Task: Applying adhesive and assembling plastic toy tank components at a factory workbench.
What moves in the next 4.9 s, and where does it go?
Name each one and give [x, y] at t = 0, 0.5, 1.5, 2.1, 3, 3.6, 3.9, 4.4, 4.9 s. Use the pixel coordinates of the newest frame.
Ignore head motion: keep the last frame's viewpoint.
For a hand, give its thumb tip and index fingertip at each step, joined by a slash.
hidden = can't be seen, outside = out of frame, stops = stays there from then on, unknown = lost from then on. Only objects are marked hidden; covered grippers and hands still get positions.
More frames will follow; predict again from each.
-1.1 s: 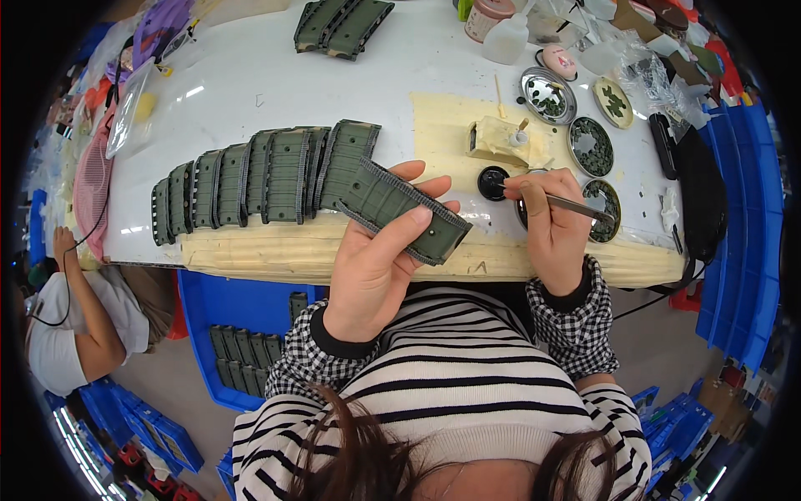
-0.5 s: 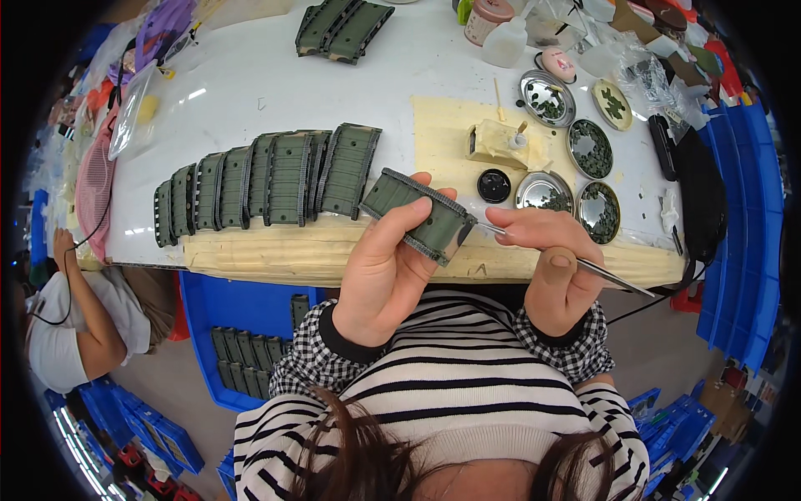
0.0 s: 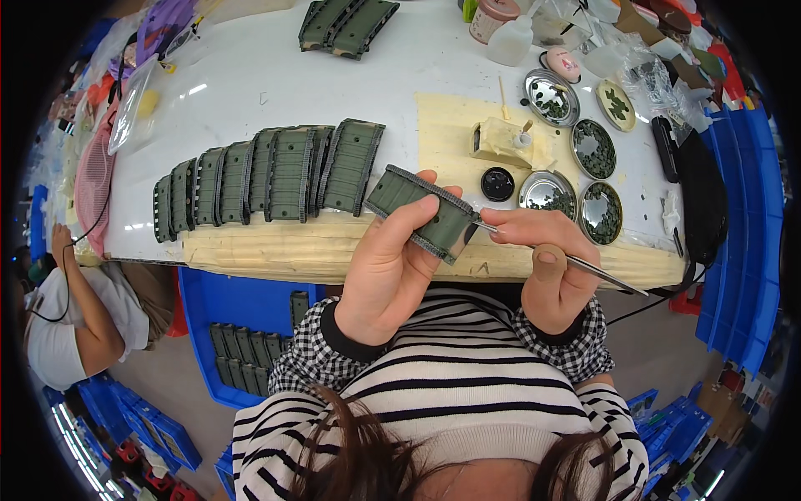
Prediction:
green plastic toy tank panel: [423, 214] [424, 215] [434, 219] [427, 213] [461, 220] [473, 218] [463, 213] stops
metal tweezers: [562, 257] [557, 266] [561, 301] [619, 262] [606, 230] [573, 253] [570, 252] [570, 240] [569, 240]
left hand: [423, 203]/[430, 177] [426, 203]/[433, 180] [437, 209]/[444, 182] [433, 215]/[436, 172] [468, 216]/[479, 220] [468, 212]/[483, 219] [457, 204]/[475, 202] [459, 210]/[480, 205] [462, 214]/[479, 209]
right hand: [523, 242]/[503, 228] [513, 250]/[500, 235] [504, 313]/[508, 265] [596, 247]/[578, 230] [565, 219]/[568, 205] [510, 269]/[515, 226] [524, 245]/[511, 218] [544, 229]/[511, 216] [545, 226]/[510, 218]

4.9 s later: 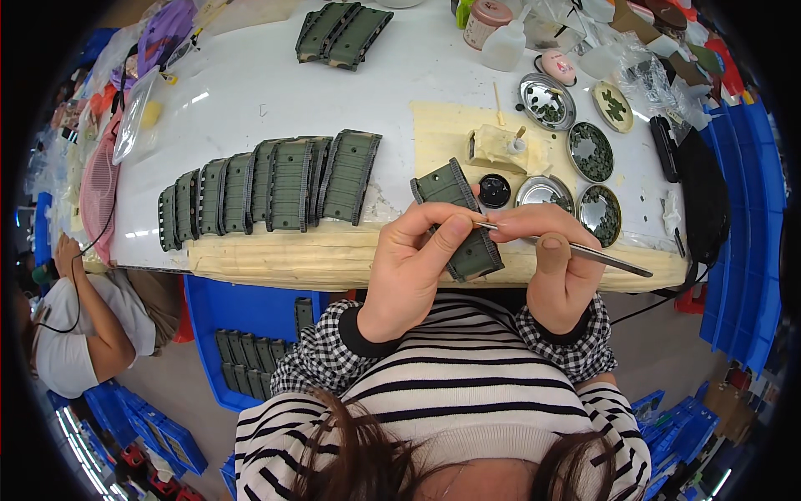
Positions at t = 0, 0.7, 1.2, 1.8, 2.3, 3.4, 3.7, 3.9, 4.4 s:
green plastic toy tank panel: [457, 219] [421, 199] [419, 197] [431, 196] [431, 196] [432, 193] [434, 154] [440, 151] [447, 173]
metal tweezers: [563, 245] [553, 210] [556, 209] [547, 279] [541, 279] [595, 275] [595, 274] [581, 283] [561, 306]
left hand: [457, 222]/[474, 216] [414, 211]/[407, 154] [406, 205]/[404, 154] [414, 202]/[418, 151] [417, 203]/[420, 152] [396, 181]/[400, 122] [365, 134]/[417, 108] [376, 131]/[428, 117] [416, 165]/[419, 121]
right hand: [538, 232]/[504, 225] [520, 194]/[512, 186] [523, 192]/[512, 189] [500, 267]/[488, 249] [494, 268]/[485, 248] [622, 308]/[555, 241] [607, 297]/[560, 227] [579, 291]/[544, 225] [512, 295]/[515, 250]

